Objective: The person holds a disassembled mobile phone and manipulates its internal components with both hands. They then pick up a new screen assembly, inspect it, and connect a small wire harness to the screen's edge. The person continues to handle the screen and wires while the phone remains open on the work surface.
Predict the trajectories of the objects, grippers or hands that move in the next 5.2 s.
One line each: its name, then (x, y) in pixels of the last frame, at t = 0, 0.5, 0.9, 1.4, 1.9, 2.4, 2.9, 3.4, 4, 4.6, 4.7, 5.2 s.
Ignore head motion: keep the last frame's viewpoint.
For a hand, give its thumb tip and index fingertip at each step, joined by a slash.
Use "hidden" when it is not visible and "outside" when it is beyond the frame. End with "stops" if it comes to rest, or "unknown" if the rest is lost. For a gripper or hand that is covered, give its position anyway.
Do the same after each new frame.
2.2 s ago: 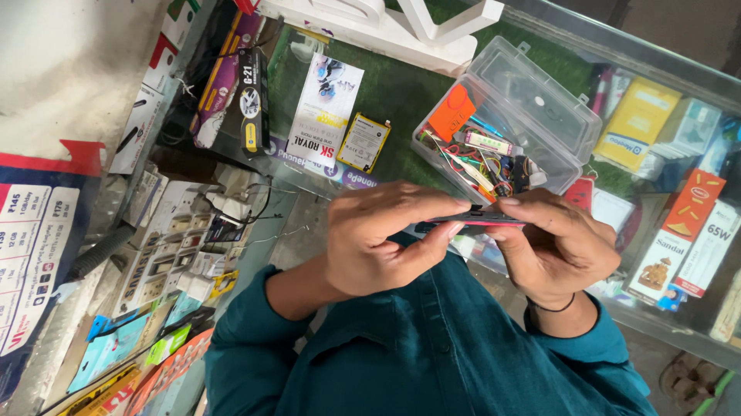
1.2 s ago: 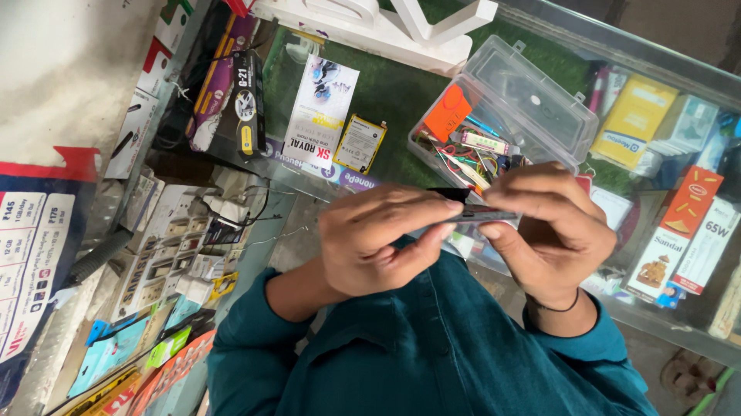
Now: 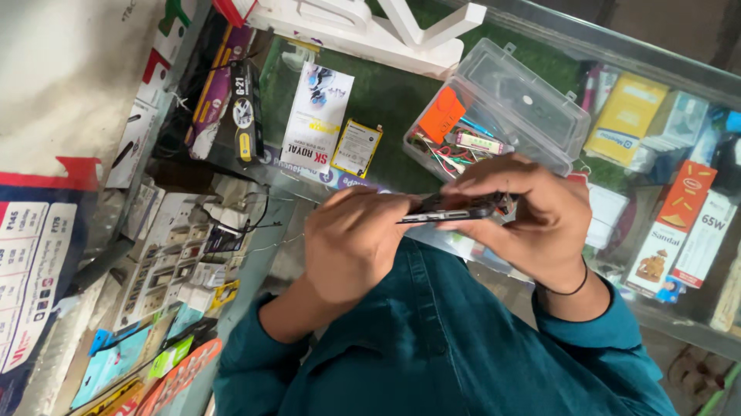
black phone with SK Royal screen film: (449, 211) (439, 209) (445, 217) (438, 230) (440, 231) (438, 233) (438, 241) (438, 241) (444, 228) (450, 227) (447, 225) (444, 225)
left hand: (409, 219)/(410, 200) (432, 229)/(414, 171) (426, 217)/(431, 199) (424, 208)/(420, 174) (434, 219)/(430, 198) (434, 224)/(431, 202) (436, 226)/(434, 206) (435, 221)/(435, 201) (443, 205)/(440, 177) (376, 172)/(365, 195) (407, 185)/(391, 191) (440, 208)/(435, 192)
right hand: (452, 223)/(476, 188) (453, 210)/(466, 192) (444, 217)/(458, 197) (460, 216)/(469, 194) (459, 217)/(480, 181) (455, 232)/(465, 219) (461, 233)/(460, 231) (462, 224)/(463, 223) (473, 206)/(484, 190) (477, 202)/(488, 186) (475, 203)/(486, 187) (461, 209)/(474, 191)

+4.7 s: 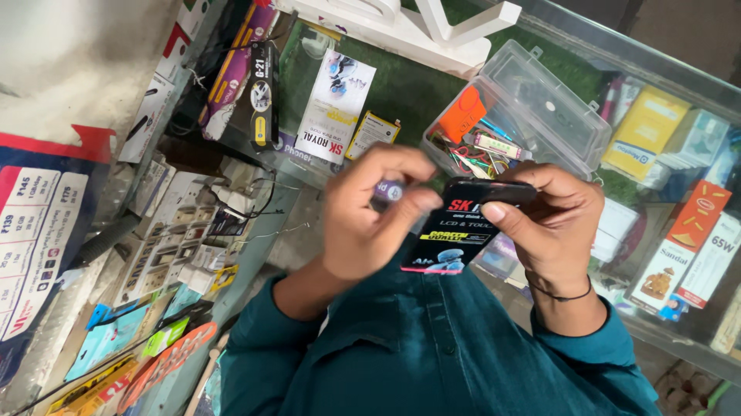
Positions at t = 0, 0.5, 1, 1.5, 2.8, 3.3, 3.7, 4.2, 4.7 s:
black phone with SK Royal screen film: (460, 226) (458, 226) (453, 225) (414, 224) (388, 228) (396, 227) (398, 228) (406, 225) (412, 215)
red rubber band: hidden hidden hidden hidden hidden hidden (508, 159) (521, 164) (515, 208)
left hand: (425, 182)/(408, 187) (457, 208)/(453, 192) (455, 206)/(456, 190) (412, 212)/(411, 186) (392, 215)/(391, 179) (401, 216)/(401, 181) (402, 218)/(401, 183) (413, 213)/(414, 180) (422, 199)/(425, 168)
right hand: (490, 206)/(503, 191) (476, 212)/(491, 195) (485, 209)/(498, 200) (530, 198)/(545, 181) (494, 174)/(489, 166) (525, 157)/(525, 151) (527, 161)/(528, 154) (524, 161)/(526, 150) (491, 347)/(488, 336)

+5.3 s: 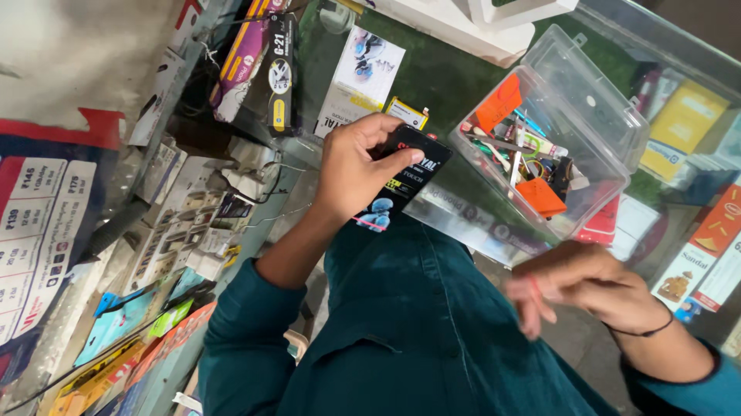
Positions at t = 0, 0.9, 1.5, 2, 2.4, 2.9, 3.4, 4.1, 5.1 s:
black phone with SK Royal screen film: (396, 179) (393, 169) (380, 164) (403, 170) (411, 175) (388, 174) (399, 180) (417, 182) (410, 192)
red rubber band: (536, 289) (402, 164) (441, 173) (457, 165) (428, 168) (444, 179) (427, 175) (410, 187) (465, 182)
left hand: (418, 153)/(413, 131) (393, 159)/(391, 135) (376, 138)/(364, 116) (394, 167)/(392, 156) (398, 172)/(402, 157) (384, 156)/(373, 135) (397, 178)/(387, 167) (405, 180)/(416, 159) (399, 174)/(390, 154)
right hand: (542, 288)/(506, 286) (422, 191)/(426, 153) (553, 236)/(528, 249) (441, 178)/(442, 125) (420, 194)/(419, 140) (492, 217)/(497, 223) (475, 188)/(454, 136) (417, 195)/(455, 162) (532, 212)/(532, 209)

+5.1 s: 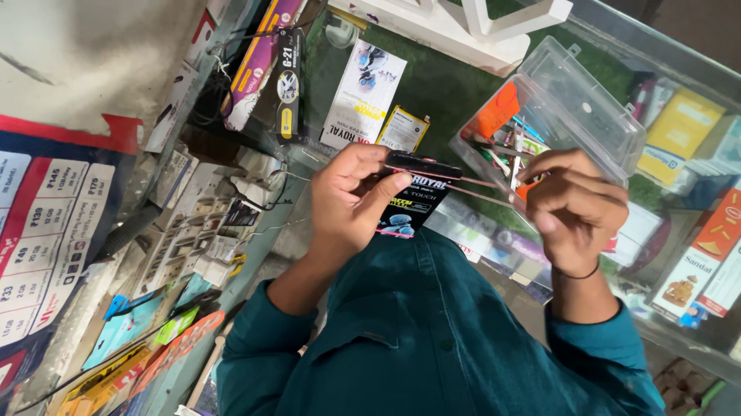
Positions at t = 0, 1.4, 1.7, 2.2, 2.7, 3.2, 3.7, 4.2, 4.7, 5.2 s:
black phone with SK Royal screen film: (412, 195) (434, 192) (430, 186) (429, 215) (430, 215) (441, 189) (440, 196) (433, 198) (432, 196) (431, 216)
red rubber band: (465, 185) hidden (443, 185) (450, 180) (450, 175) (444, 139) (438, 142) (435, 143) (434, 144) (414, 177)
left hand: (402, 178)/(393, 159) (429, 196)/(442, 178) (431, 186)/(425, 171) (428, 184)/(427, 144) (429, 182)/(428, 145) (414, 156)/(418, 117) (386, 143)/(406, 120) (380, 144)/(401, 122) (382, 142)/(401, 124) (419, 130)/(418, 123)
right hand: (532, 212)/(532, 210) (445, 202)/(449, 174) (481, 190)/(496, 163) (487, 181)/(489, 164) (490, 172)/(493, 169) (448, 180)/(449, 177) (445, 181)/(440, 169) (441, 185)/(437, 170) (439, 187)/(436, 172) (440, 207)/(436, 190)

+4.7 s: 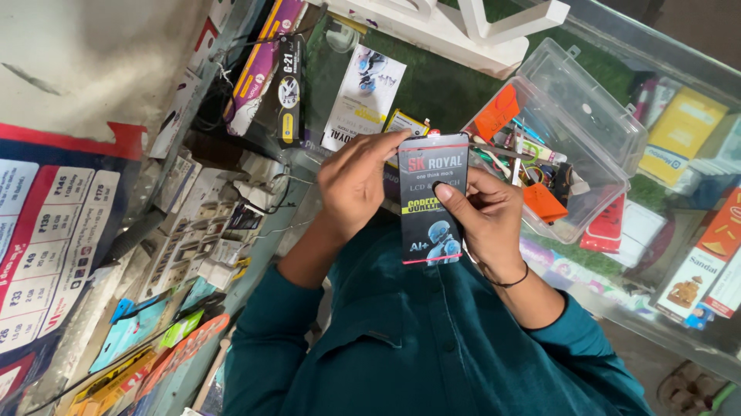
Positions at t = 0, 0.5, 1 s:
black phone with SK Royal screen film: (433, 199) (432, 219) (433, 231)
red rubber band: (434, 147) (415, 180) (405, 197)
left hand: (382, 146)/(401, 127) (417, 133)/(417, 127) (464, 145)/(462, 155)
right hand: (440, 190)/(437, 174) (441, 210)/(437, 192) (438, 220)/(432, 202)

